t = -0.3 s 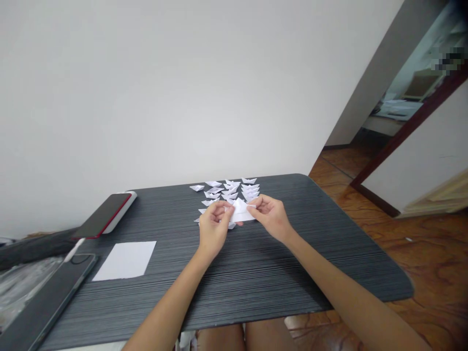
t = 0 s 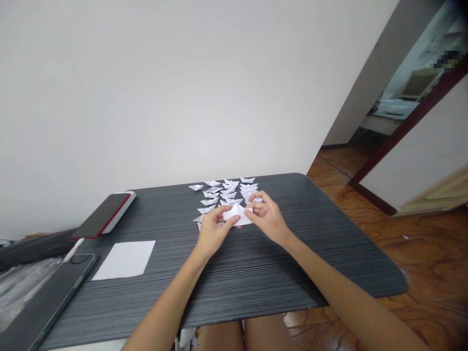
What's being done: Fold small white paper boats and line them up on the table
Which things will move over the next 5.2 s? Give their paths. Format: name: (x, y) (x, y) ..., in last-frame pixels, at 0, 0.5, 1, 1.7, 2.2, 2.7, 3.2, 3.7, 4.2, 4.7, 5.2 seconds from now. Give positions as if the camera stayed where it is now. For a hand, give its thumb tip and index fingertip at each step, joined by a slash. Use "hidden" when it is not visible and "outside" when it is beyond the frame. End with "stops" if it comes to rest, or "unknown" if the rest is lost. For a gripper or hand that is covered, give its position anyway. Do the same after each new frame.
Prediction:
white paper being folded into a boat: (238, 215) (248, 259) (249, 256) (251, 260) (249, 258) (248, 250) (242, 216) (244, 207) (242, 209) (245, 218) (246, 212)
left hand: (238, 216)/(236, 209) (244, 264)/(249, 264) (240, 255)/(245, 255) (244, 263)/(251, 263) (246, 286)/(247, 278) (243, 261)/(244, 250) (234, 212)/(241, 215) (239, 215)/(241, 211) (239, 214)/(237, 216) (239, 218)/(238, 219) (238, 221)/(241, 215)
right hand: (244, 212)/(248, 201) (257, 260)/(253, 265) (256, 254)/(253, 254) (257, 257)/(252, 260) (269, 282)/(254, 262) (256, 255)/(253, 245) (251, 217)/(251, 218) (249, 206)/(248, 204) (254, 201)/(246, 204) (254, 222)/(250, 220) (254, 215)/(258, 213)

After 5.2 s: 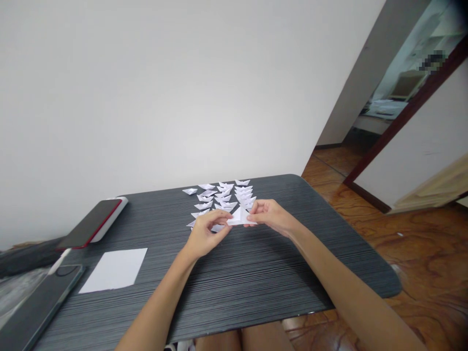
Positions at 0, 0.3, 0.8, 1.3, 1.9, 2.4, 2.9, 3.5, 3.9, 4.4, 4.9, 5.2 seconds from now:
white paper being folded into a boat: (239, 216) (234, 213) (237, 210) (239, 225) (237, 232) (236, 221) (237, 213) (237, 215) (236, 214) (239, 216) stops
left hand: (231, 226)/(234, 220) (227, 216)/(225, 213) (227, 216)/(227, 214) (232, 225)/(233, 225) (230, 227)/(234, 225) (229, 222)/(229, 227) (226, 220)/(229, 215) (225, 222)/(229, 221) (224, 222)/(228, 217) (239, 235)/(242, 226) (241, 229)/(236, 217) (240, 227)/(239, 216)
right hand: (247, 220)/(252, 217) (246, 217)/(245, 214) (247, 210)/(246, 211) (248, 220)/(247, 219) (243, 225)/(243, 227) (244, 216)/(245, 218) (249, 213)/(245, 215) (250, 215)/(247, 219) (249, 214)/(246, 214) (241, 218)/(243, 204) (243, 224)/(237, 204) (243, 221)/(235, 212)

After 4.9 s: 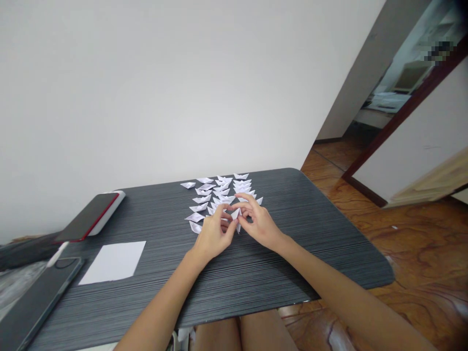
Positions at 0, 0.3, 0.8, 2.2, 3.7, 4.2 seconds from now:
right hand: (240, 217)/(235, 197) (240, 215)/(233, 206) (238, 214)/(228, 209) (236, 223)/(241, 223) (239, 210)/(237, 213) (238, 211)/(242, 222)

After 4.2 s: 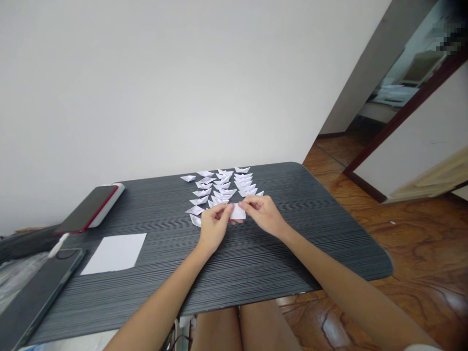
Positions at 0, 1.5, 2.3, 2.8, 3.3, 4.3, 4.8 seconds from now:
white paper being folded into a boat: (238, 212) (236, 206) (234, 206) (236, 202) (238, 206) (236, 215) (236, 214)
right hand: (239, 204)/(243, 215) (241, 210)/(238, 205) (239, 211)/(237, 206) (243, 207)/(244, 205) (243, 204)/(246, 203) (239, 212)/(237, 212) (242, 210)/(242, 212)

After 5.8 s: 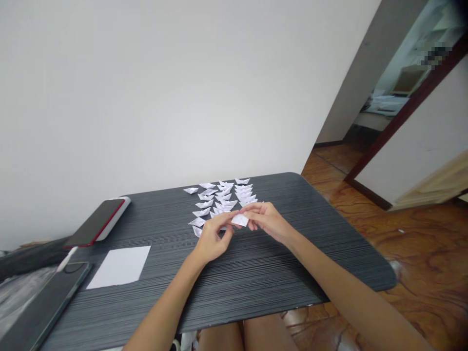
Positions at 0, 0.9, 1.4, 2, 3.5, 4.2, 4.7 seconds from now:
left hand: (236, 226)/(242, 214) (235, 220)/(234, 217) (234, 226)/(236, 222) (236, 223)/(235, 224) (238, 223)/(239, 225) (241, 226)/(239, 220) (239, 226)/(243, 218)
right hand: (243, 214)/(239, 214) (242, 217)/(235, 213) (247, 223)/(242, 224) (249, 226)/(242, 231) (241, 220)/(239, 223) (237, 225)/(236, 222) (242, 216)/(240, 217)

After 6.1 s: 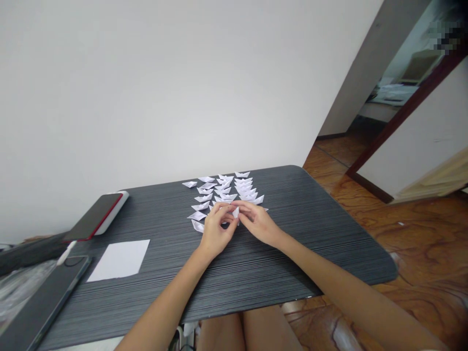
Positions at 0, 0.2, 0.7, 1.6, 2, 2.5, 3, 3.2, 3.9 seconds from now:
white paper being folded into a boat: (235, 213) (237, 214) (236, 215) (233, 213) (239, 222) (234, 215) (237, 220) (236, 227) (237, 216)
left hand: (239, 219)/(239, 210) (238, 220)/(241, 211) (235, 218)/(238, 211) (237, 217)/(233, 211) (239, 221)/(239, 229) (234, 212)/(233, 226) (237, 217)/(236, 233) (236, 218)/(229, 235) (233, 217)/(235, 217)
right hand: (238, 215)/(230, 203) (239, 217)/(229, 201) (240, 217)/(230, 208) (236, 215)/(233, 214) (236, 216)/(236, 217) (234, 219)/(241, 227) (236, 218)/(246, 229) (235, 223)/(247, 234) (239, 213)/(236, 215)

